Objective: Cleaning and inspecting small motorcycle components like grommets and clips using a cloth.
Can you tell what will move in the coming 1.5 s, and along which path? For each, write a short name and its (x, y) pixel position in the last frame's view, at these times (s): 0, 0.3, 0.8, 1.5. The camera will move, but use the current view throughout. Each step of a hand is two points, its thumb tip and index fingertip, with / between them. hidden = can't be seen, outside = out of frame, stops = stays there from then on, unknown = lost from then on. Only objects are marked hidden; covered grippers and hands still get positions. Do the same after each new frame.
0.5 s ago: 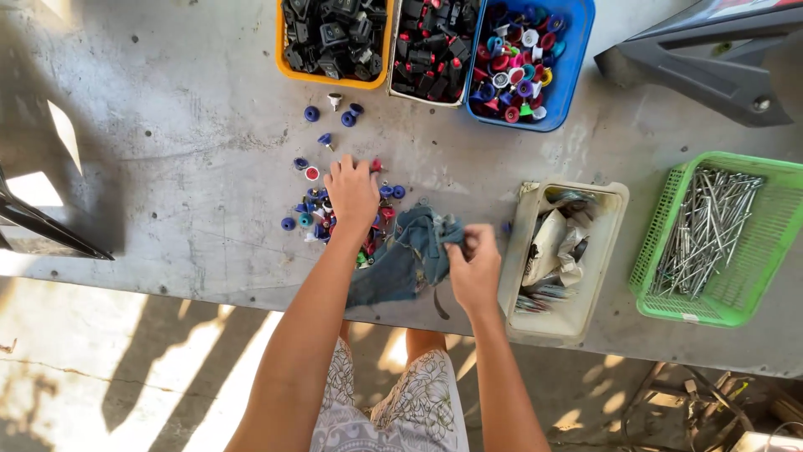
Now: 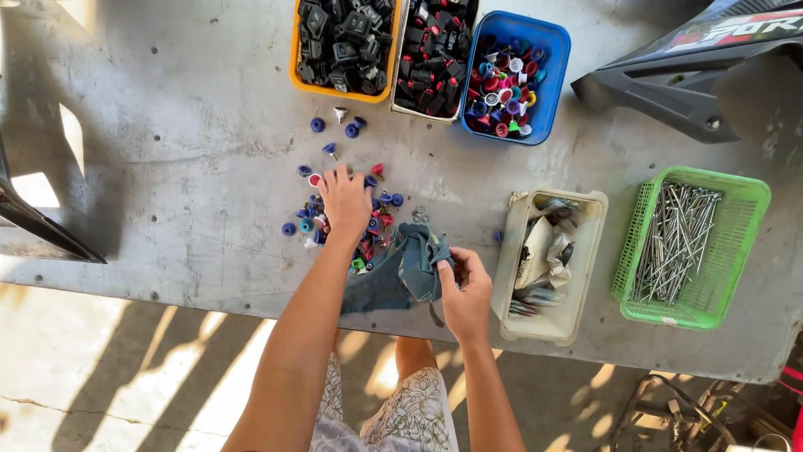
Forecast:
dark teal cloth: (399, 271) (397, 285) outside outside
small blue grommet cap: hidden hidden (427, 392) outside
left hand: (370, 192)/(360, 186) (380, 213)/(371, 201) (413, 399)/(422, 385) outside
right hand: (442, 263)/(442, 252) (445, 283)/(446, 273) outside outside

